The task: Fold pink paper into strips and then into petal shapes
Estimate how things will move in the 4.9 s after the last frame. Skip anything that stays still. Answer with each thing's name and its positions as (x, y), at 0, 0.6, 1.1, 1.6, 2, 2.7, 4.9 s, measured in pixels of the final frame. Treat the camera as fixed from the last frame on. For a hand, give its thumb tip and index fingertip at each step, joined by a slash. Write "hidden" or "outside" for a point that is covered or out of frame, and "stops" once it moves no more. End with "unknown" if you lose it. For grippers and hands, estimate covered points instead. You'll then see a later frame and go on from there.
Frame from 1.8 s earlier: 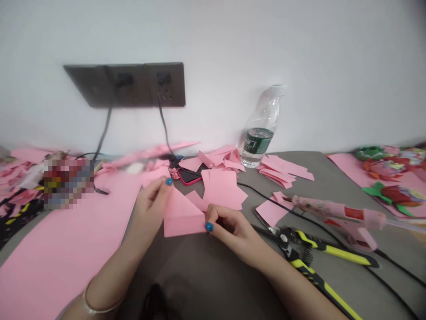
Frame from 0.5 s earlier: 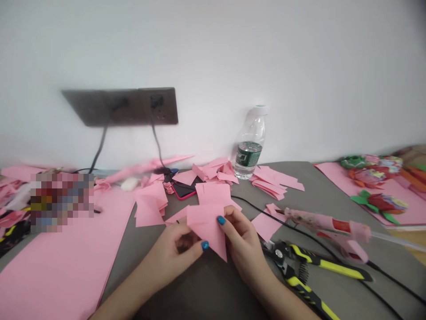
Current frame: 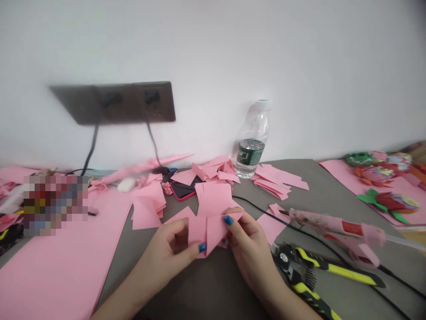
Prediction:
folded pink paper: (210, 232) (205, 242) (203, 243) (204, 244) (207, 246) (209, 248) (209, 227)
left hand: (206, 239)/(204, 238) (203, 234)/(207, 237) (205, 236)/(211, 234) (203, 235)/(214, 231) (205, 240)/(216, 234) (206, 242)/(215, 247) (193, 247)/(211, 240)
right hand: (223, 215)/(222, 226) (215, 223)/(219, 237) (211, 226)/(212, 234) (212, 226)/(213, 235) (209, 228)/(211, 240) (211, 231)/(217, 245) (239, 218)/(224, 222)

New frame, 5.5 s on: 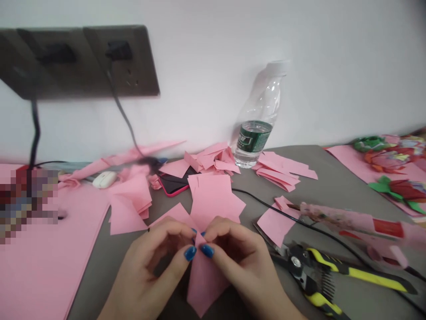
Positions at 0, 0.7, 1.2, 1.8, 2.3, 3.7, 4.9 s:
folded pink paper: (205, 280) (211, 253) (215, 241) (213, 241) (215, 238) (210, 246) (211, 275)
left hand: (192, 242)/(198, 245) (176, 229)/(175, 230) (176, 234)/(178, 232) (174, 238)/(173, 239) (179, 236)/(181, 235) (194, 238)/(205, 241) (191, 239)/(207, 236)
right hand: (199, 242)/(203, 248) (211, 231)/(213, 237) (211, 230)/(211, 235) (210, 232)/(203, 226) (212, 230)/(206, 226) (202, 236)/(205, 248) (202, 248)/(209, 270)

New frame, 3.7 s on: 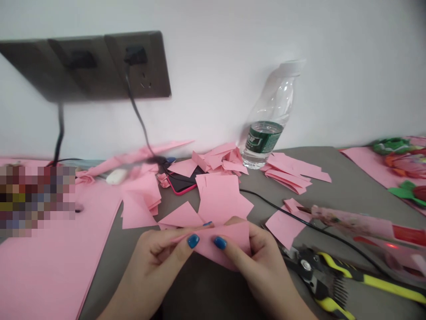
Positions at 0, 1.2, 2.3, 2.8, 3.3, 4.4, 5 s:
folded pink paper: (218, 244) (220, 270) (202, 278) (200, 280) (212, 302) (223, 232) (202, 244)
left hand: (204, 235)/(214, 238) (201, 235)/(216, 234) (183, 224)/(172, 255) (187, 225)/(178, 255) (214, 260)/(201, 296) (185, 209)/(189, 232) (199, 234)/(199, 235)
right hand: (211, 233)/(213, 245) (212, 244)/(218, 266) (210, 254)/(235, 273) (205, 248)/(231, 272) (205, 249)/(224, 272) (249, 248)/(239, 246) (216, 235)/(221, 246)

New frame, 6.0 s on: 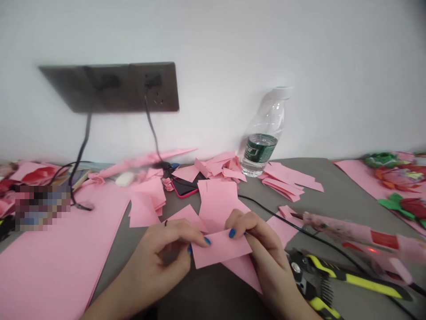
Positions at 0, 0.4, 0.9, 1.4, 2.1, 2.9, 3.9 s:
folded pink paper: (224, 252) (218, 260) (208, 248) (207, 252) (206, 261) (210, 249) (209, 243)
left hand: (183, 246)/(210, 249) (209, 243)/(214, 256) (205, 234)/(209, 253) (201, 241)/(198, 261) (200, 244)/(186, 264) (198, 239)/(183, 267) (197, 239)/(190, 259)
right hand: (238, 231)/(233, 244) (235, 242)/(227, 264) (212, 229)/(214, 246) (206, 236)/(210, 251) (205, 237)/(210, 250) (215, 227)/(215, 237) (216, 229)/(213, 228)

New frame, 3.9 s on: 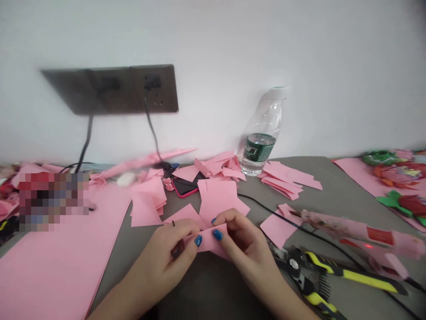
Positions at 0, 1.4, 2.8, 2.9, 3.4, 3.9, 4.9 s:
folded pink paper: (209, 241) (206, 256) (214, 241) (214, 240) (186, 210) (180, 221) hidden
pink paper square: (218, 199) (218, 199) (218, 199) (218, 199) (218, 199) (216, 203) (196, 199)
left hand: (197, 237)/(191, 257) (189, 244)/(180, 266) (183, 220)/(194, 215) (187, 224)/(199, 224) (169, 207)/(173, 208) (165, 205)/(173, 197) (186, 193)/(186, 199)
right hand: (216, 227)/(213, 226) (214, 238)/(216, 256) (218, 220)/(218, 224) (220, 220)/(219, 222) (238, 223)/(228, 212) (201, 237)/(201, 208) (214, 178)/(203, 188)

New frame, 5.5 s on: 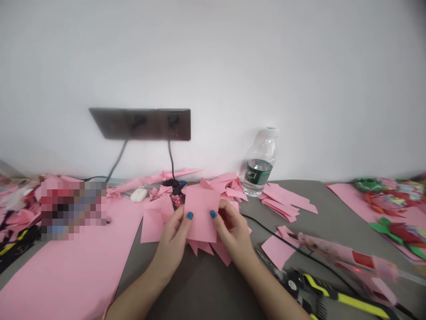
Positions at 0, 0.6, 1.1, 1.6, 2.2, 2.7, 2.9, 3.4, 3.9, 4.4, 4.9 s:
pink paper square: (202, 213) (210, 216) (204, 227) (194, 226) (210, 242) (212, 237) (212, 236) (214, 237) (214, 238) (215, 240) (216, 236)
left hand: (195, 211)/(200, 206) (211, 222)/(211, 221) (195, 211)/(192, 231) (181, 206)/(199, 212) (209, 232)/(201, 251) (212, 233)/(211, 250) (213, 232)/(212, 250) (215, 236)/(214, 251) (216, 237)/(214, 249) (214, 234)/(206, 253) (207, 235)/(205, 254)
right hand: (213, 210)/(207, 211) (219, 205)/(220, 209) (214, 211)/(214, 217) (207, 224)/(196, 226) (206, 223)/(198, 221) (212, 217)/(201, 220) (211, 217)/(200, 224) (214, 216)/(203, 223) (213, 218)/(202, 223) (211, 214)/(205, 226) (211, 211)/(209, 219)

